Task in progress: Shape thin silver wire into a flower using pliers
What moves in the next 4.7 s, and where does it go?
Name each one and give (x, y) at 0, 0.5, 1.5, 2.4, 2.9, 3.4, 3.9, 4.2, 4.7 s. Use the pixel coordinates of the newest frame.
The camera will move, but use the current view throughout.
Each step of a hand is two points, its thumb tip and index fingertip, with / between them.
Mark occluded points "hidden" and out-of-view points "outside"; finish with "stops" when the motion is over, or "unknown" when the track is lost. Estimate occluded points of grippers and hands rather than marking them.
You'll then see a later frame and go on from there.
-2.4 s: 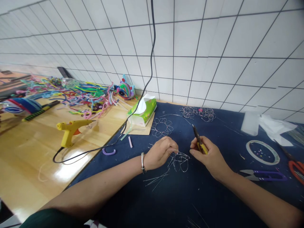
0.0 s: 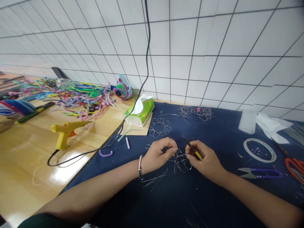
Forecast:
yellow-handled pliers: (194, 150) (194, 151) (191, 152) (189, 151) (190, 151) (194, 139) (192, 144) (195, 145) (195, 145)
left hand: (176, 149)/(176, 151) (176, 149)/(176, 151) (175, 149)/(175, 151) (175, 148)/(175, 151) (176, 148)/(177, 152) (171, 143)/(173, 147) (172, 146)/(174, 151) (177, 148)/(178, 153) (179, 146)/(181, 149)
right hand: (189, 155)/(188, 150) (189, 156)/(187, 151) (187, 158)/(185, 154) (185, 161)/(183, 155) (186, 159)/(184, 153) (191, 145)/(193, 141) (187, 159)/(187, 155) (186, 160)/(189, 160) (194, 157)/(194, 160)

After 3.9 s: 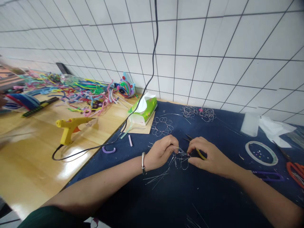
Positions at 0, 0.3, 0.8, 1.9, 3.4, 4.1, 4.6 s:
looped silver wire flower: (181, 158) (182, 164) (187, 156) (188, 148) stops
left hand: (176, 146)/(178, 151) (181, 148)/(181, 153) (183, 146)/(185, 149) (179, 149)/(181, 151) (180, 153)/(182, 155) (180, 154)/(183, 156) (177, 159)/(183, 160)
right hand: (191, 159)/(190, 155) (189, 160)/(192, 160) (197, 157)/(197, 161) (194, 161)/(196, 157) (196, 157)/(193, 154) (198, 159)/(198, 161) (201, 163)/(200, 164)

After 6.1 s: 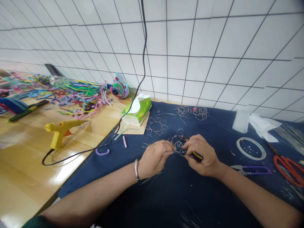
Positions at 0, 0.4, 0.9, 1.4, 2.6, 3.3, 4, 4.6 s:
left hand: (169, 153)/(173, 154) (170, 153)/(173, 154) (169, 153)/(173, 155) (170, 154)/(174, 155) (170, 155)/(175, 156) (170, 160)/(178, 161) (173, 153)/(176, 156) (172, 149)/(175, 152)
right hand: (189, 157)/(189, 156) (188, 160)/(189, 156) (188, 160)/(189, 156) (189, 157)/(188, 156) (188, 156)/(188, 153) (184, 151)/(184, 150) (188, 148)/(187, 152) (187, 148)/(186, 152)

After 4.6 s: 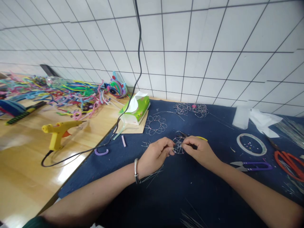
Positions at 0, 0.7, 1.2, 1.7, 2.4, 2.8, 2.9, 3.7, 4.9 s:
left hand: (171, 147)/(173, 150) (171, 147)/(173, 149) (171, 146)/(172, 148) (170, 145)/(171, 147) (169, 145)/(171, 147) (170, 146)/(171, 149) (170, 146)/(171, 149) (169, 141)/(169, 143) (170, 141)/(169, 145)
right hand: (186, 145)/(186, 150) (186, 146)/(184, 146) (186, 147)/(182, 144) (186, 148)/(187, 149) (186, 148)/(188, 148) (186, 149)/(187, 149) (185, 149)/(187, 149) (183, 146)/(182, 143) (185, 146)/(182, 145)

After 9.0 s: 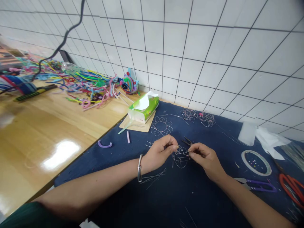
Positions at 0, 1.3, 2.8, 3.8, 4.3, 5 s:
looped silver wire flower: (181, 156) (181, 151) (176, 141) stops
left hand: (177, 145)/(177, 149) (175, 139)/(177, 142) (171, 132)/(171, 134) stops
right hand: (191, 153)/(190, 152) (191, 146)/(188, 144) (187, 139)/(185, 133) (188, 135)/(187, 135) (189, 136)/(186, 133) (188, 136)/(187, 136)

